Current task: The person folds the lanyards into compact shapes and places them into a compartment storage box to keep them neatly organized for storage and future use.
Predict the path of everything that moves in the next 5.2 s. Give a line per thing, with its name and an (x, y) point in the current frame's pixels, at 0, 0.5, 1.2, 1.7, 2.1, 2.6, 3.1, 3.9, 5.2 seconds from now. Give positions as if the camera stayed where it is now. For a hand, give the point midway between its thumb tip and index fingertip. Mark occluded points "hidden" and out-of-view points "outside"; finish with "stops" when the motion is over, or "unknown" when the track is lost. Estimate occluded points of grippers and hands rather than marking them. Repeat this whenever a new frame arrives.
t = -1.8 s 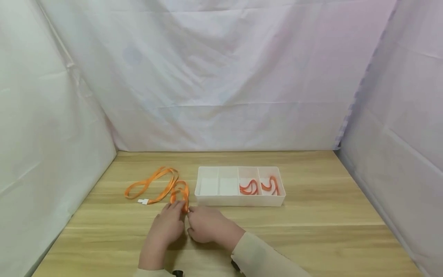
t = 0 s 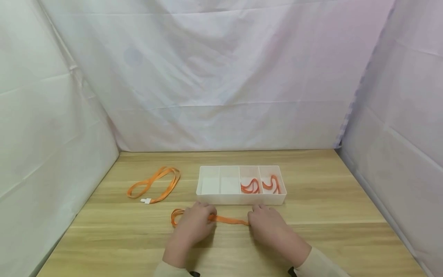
orange lanyard with white clip: (214, 218) (220, 218) (233, 211) (231, 216) (236, 207) (243, 205) (241, 201) stops
left hand: (215, 223) (237, 221) (231, 215) (230, 205) (241, 210) (246, 215) (245, 212) (245, 215) (248, 191)
right hand: (255, 228) (238, 216) (236, 218) (231, 208) (231, 196) (235, 185) (234, 183) (236, 174) (230, 175)

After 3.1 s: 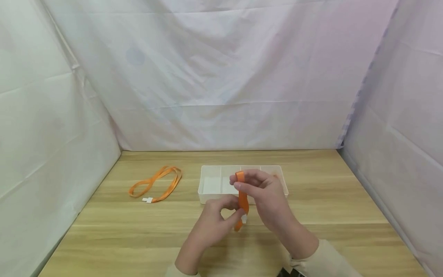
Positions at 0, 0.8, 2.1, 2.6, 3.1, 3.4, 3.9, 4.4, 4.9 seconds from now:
orange lanyard with white clip: (243, 201) (243, 197) (242, 198) (241, 197) (243, 194) (244, 194) (240, 195) (232, 197) (233, 191)
left hand: (247, 211) (246, 215) (250, 191) (249, 198) (250, 205) (252, 206) (250, 204) (241, 194) (240, 193)
right hand: (236, 182) (238, 174) (233, 175) (235, 172) (238, 168) (239, 168) (241, 174) (238, 211) (238, 219)

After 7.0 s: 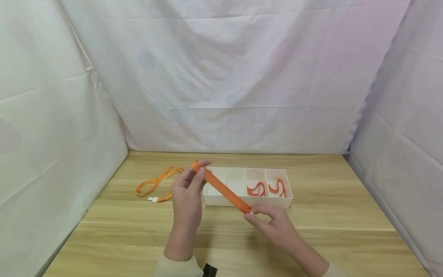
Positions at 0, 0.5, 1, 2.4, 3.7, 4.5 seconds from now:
left hand: (207, 166) (209, 168) (207, 169) (216, 175) (210, 169) (207, 167)
right hand: (246, 220) (254, 218) (254, 222) (245, 235) (239, 233) (245, 226)

